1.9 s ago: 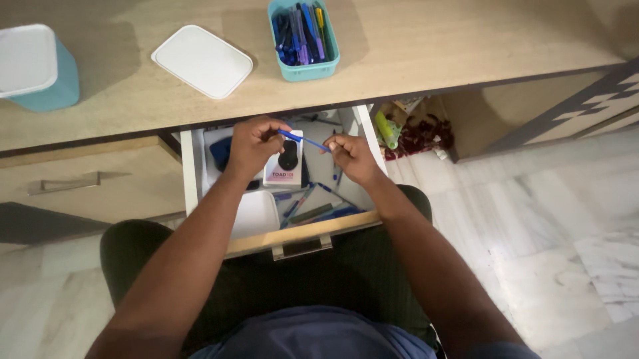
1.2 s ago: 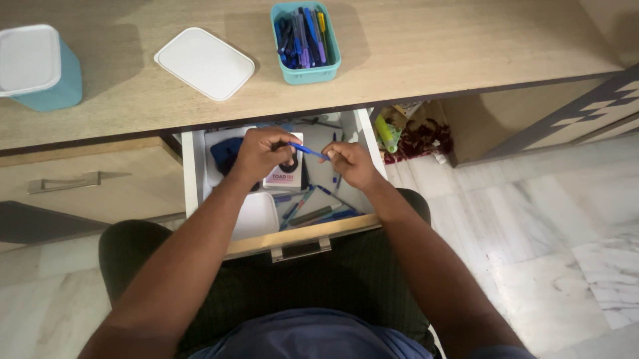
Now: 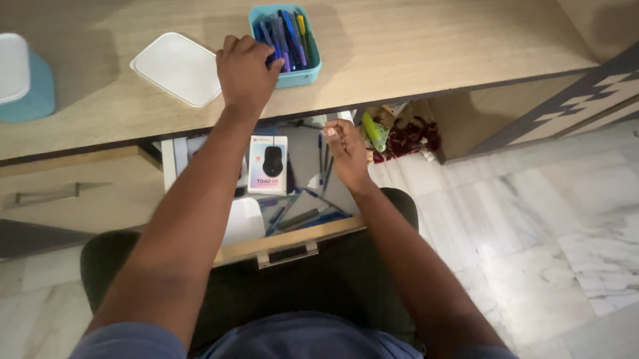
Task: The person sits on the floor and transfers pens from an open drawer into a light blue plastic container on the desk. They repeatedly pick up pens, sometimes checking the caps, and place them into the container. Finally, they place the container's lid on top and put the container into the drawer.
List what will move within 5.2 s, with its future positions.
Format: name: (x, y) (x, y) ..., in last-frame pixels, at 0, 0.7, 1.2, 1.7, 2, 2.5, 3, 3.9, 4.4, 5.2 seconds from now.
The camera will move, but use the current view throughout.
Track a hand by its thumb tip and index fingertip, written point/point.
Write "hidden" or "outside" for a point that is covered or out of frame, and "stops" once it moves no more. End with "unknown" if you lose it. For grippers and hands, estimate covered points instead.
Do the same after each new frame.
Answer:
dark pen with blue grip: (324, 200) (324, 200) (324, 200) (324, 200) (312, 143) (373, 115) (369, 115) (343, 130) (333, 133) (335, 132)
left hand: (280, 63)/(270, 53) (296, 133)/(298, 129) (303, 188)/(309, 186) (306, 194)/(308, 194) (305, 150)/(307, 142) (305, 160)/(309, 149) (293, 183)/(302, 178) (328, 197)/(333, 199) (319, 214)/(322, 213) (331, 217)/(332, 215)
right hand: (329, 131)/(326, 125) (328, 133)/(328, 127) (326, 140)/(326, 135) (333, 140)/(331, 135) (312, 153)/(317, 137) (368, 123)/(354, 123) (366, 125)/(351, 129) (339, 136)/(333, 142) (330, 142)/(326, 148) (332, 139)/(327, 145)

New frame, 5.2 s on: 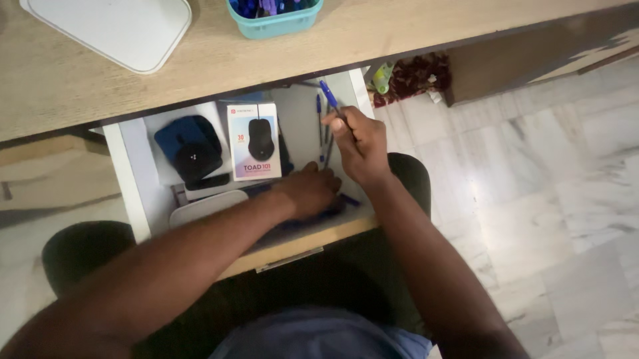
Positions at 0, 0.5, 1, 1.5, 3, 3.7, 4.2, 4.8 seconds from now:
dark pen with blue grip: (338, 113) (352, 100) (326, 115) (320, 124) outside hidden hidden hidden
translucent pen cap: hidden (340, 183) (275, 89) (276, 96) outside hidden hidden hidden
left hand: (332, 204)/(333, 199) (336, 178)/(347, 177) (267, 92)/(271, 78) (267, 99)/(271, 86) outside (318, 54)/(317, 51) (329, 192)/(329, 188) (328, 177)/(326, 175)
right hand: (334, 118)/(327, 122) (345, 109)/(336, 115) (325, 127)/(324, 124) (321, 133)/(319, 128) (329, 125)/(347, 83) (383, 91)/(371, 79) (393, 89)/(376, 82) (391, 87)/(373, 83)

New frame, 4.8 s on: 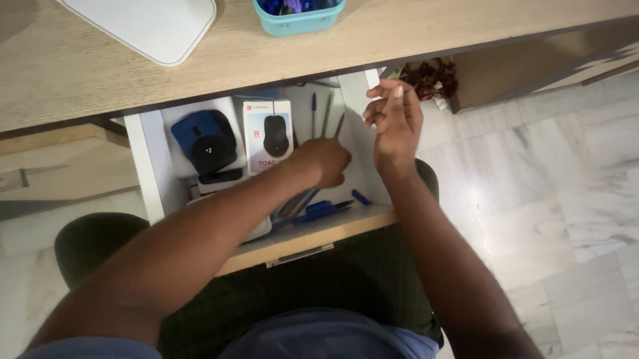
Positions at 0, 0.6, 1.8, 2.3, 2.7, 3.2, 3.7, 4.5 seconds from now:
slim blue pen: (312, 191) (334, 155) (276, 109) (282, 118) (292, 134) outside hidden hidden
left hand: (335, 176)/(333, 174) (342, 141)/(338, 135) (245, 109)/(249, 95) (256, 123)/(259, 110) (298, 145)/(299, 127) (331, 13)/outside (353, 54)/(354, 49) (328, 191)/(328, 189)
right hand: (400, 88)/(382, 84) (373, 100)/(361, 97) (317, 121)/(313, 114) (317, 125)/(313, 117) (338, 102)/(339, 88) (357, 99)/(358, 86) (369, 96)/(369, 83) (382, 99)/(374, 95)

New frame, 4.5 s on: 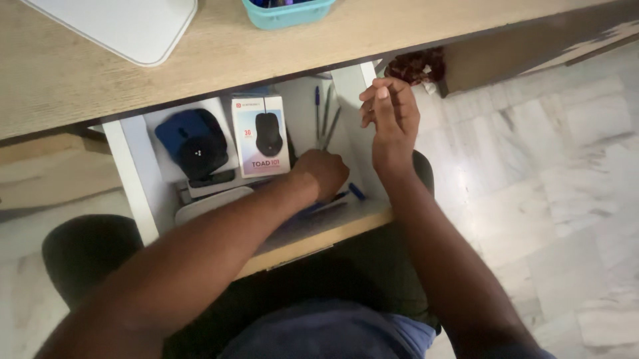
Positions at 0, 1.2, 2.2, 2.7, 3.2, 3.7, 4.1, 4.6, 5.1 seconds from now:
bright blue pen: (321, 204) (308, 94) (284, 109) (287, 113) outside outside hidden hidden hidden
bright blue pen cap: hidden (285, 82) (297, 109) (300, 112) outside hidden hidden hidden hidden
left hand: (326, 188)/(326, 186) (302, 89)/(300, 87) (279, 120)/(281, 100) (286, 120)/(288, 104) outside outside (344, 44)/(342, 16) (339, 165)/(353, 160) (346, 203)/(342, 204)
right hand: (384, 89)/(376, 85) (315, 130)/(312, 118) (314, 113)/(308, 99) (316, 112)/(309, 99) (334, 92)/(369, 43) (334, 96)/(363, 48) (355, 93)/(371, 52) (359, 97)/(374, 59) (355, 98)/(371, 67)

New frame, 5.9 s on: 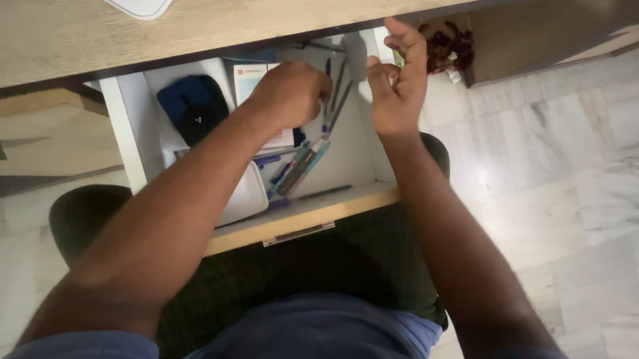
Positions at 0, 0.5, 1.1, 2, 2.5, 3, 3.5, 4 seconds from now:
small dark blue pen cap: (323, 100) hidden hidden (344, 142) (321, 162) stops
translucent purple pen: (339, 108) (339, 108) (339, 108) (339, 108) (339, 108) (339, 108) (339, 108) (339, 92)
left hand: (310, 106)/(322, 100) (308, 138)/(307, 135) (318, 115)/(319, 112) (342, 143)/(352, 143) (321, 116)/(323, 117) (320, 117)/(324, 112) (298, 80)/(301, 75) (293, 107)/(298, 104)
right hand: (375, 64)/(389, 27) (371, 67)/(385, 30) (371, 72)/(377, 40) (377, 73)/(379, 40) (366, 72)/(364, 44) (365, 69)/(363, 45) (370, 66)/(372, 43) (335, 110)/(331, 86)

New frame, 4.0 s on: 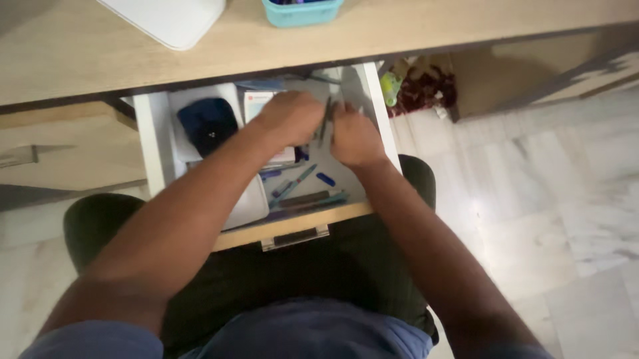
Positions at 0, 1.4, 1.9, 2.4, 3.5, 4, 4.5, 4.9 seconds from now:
translucent purple pen: (346, 112) (318, 105) (301, 102) (296, 102) outside hidden hidden hidden
purple pen cap: hidden (282, 102) (275, 89) (276, 88) outside hidden hidden hidden
left hand: (306, 126)/(309, 124) (285, 112)/(284, 104) (265, 85)/(272, 88) (265, 83)/(271, 86) outside outside (316, 122)/(318, 116) (331, 97)/(333, 93)
right hand: (341, 130)/(338, 110) (331, 109)/(324, 100) (338, 113)/(322, 102) (339, 115)/(323, 105) (345, 86)/(349, 70) (356, 87)/(352, 75) (393, 77)/(385, 68) (395, 79)/(387, 73)

